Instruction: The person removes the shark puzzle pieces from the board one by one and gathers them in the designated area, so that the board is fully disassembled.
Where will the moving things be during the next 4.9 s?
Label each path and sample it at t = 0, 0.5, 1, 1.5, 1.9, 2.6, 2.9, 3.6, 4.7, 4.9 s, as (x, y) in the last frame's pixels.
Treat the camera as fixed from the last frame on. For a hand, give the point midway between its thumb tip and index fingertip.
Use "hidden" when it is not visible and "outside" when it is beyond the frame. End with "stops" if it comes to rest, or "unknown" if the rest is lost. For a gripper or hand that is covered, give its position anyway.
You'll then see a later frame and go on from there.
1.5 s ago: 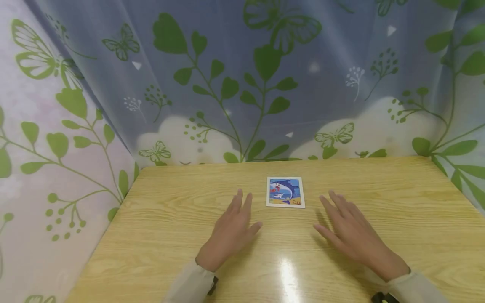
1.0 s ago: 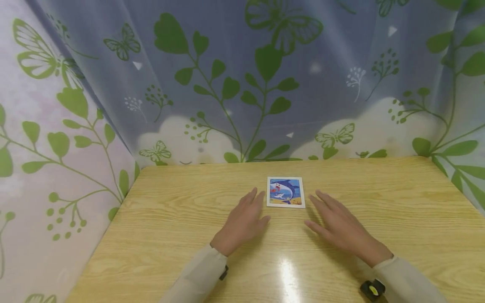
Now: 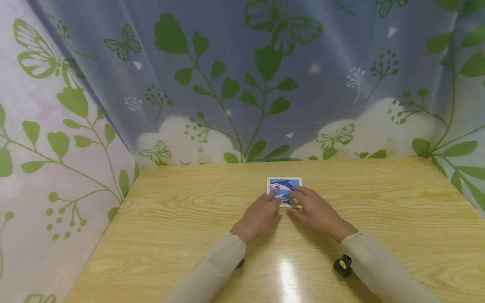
white square puzzle board: (286, 193) (285, 195) (283, 200) (283, 204) (283, 209) stops
light blue and white corner puzzle piece: (275, 183) (275, 183) (275, 183) (275, 183) (275, 183) (275, 183) (275, 183) (274, 198) stops
left hand: (278, 204) (278, 206) (277, 211) (273, 211) (265, 202) (267, 198) stops
right hand: (287, 199) (281, 197) (278, 203) (278, 208) (277, 211) unknown

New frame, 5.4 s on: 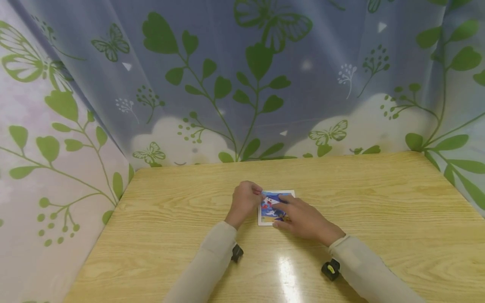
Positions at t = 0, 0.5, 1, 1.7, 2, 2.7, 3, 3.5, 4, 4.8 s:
light blue and white corner puzzle piece: (267, 197) (266, 196) (244, 196) (224, 200) stops
left hand: (263, 193) (261, 191) (241, 190) (222, 195) (220, 196) (223, 196) (235, 196) (258, 202) (264, 205) (264, 206)

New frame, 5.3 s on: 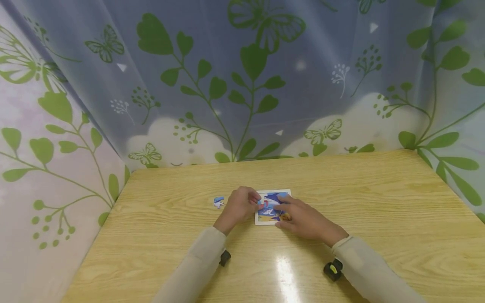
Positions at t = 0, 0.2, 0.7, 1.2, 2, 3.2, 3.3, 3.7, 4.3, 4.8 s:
red and blue edge puzzle piece: (264, 205) (264, 204) (262, 204) (249, 205) (224, 209) (218, 213) stops
left hand: (260, 202) (259, 199) (257, 197) (246, 198) (221, 202) (215, 207) (216, 207) (216, 207) (226, 205) (243, 207)

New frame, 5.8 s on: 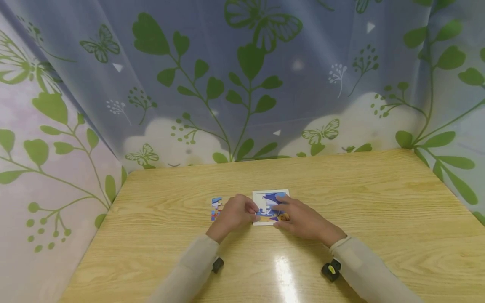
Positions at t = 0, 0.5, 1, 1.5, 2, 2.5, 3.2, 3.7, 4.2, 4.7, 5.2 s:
yellow and blue corner puzzle piece: (262, 216) (263, 216) (263, 216) (263, 216) (252, 216) (233, 216) (218, 220) (215, 224) stops
left hand: (258, 213) (258, 213) (257, 210) (256, 209) (248, 210) (230, 210) (217, 213) (213, 217) (213, 219) (213, 220) (219, 214)

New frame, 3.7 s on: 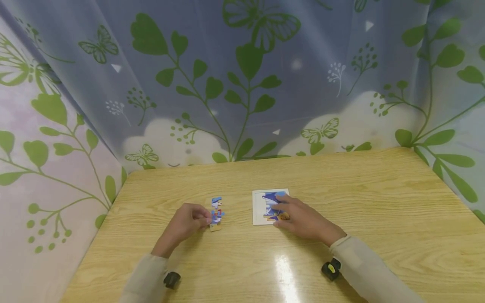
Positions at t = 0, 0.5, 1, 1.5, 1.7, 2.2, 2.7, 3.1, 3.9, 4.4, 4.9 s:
left hand: (213, 217) (213, 219) (213, 220) (219, 213) (227, 208) (248, 199) (259, 196) (263, 196) (263, 197) (263, 194) (261, 193)

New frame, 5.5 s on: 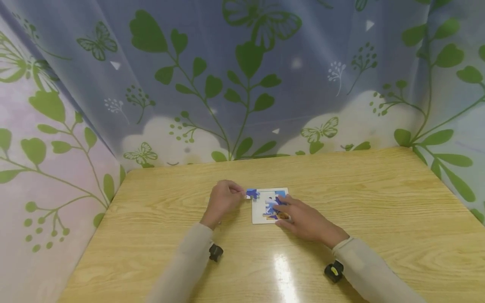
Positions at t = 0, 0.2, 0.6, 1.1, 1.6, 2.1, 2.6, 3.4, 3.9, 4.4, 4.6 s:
dark blue edge puzzle piece: (252, 194) (244, 195) (235, 197) (228, 199) stops
left hand: (244, 192) (238, 193) (229, 196) (222, 198) (223, 198) (228, 196) (248, 197) (264, 201) stops

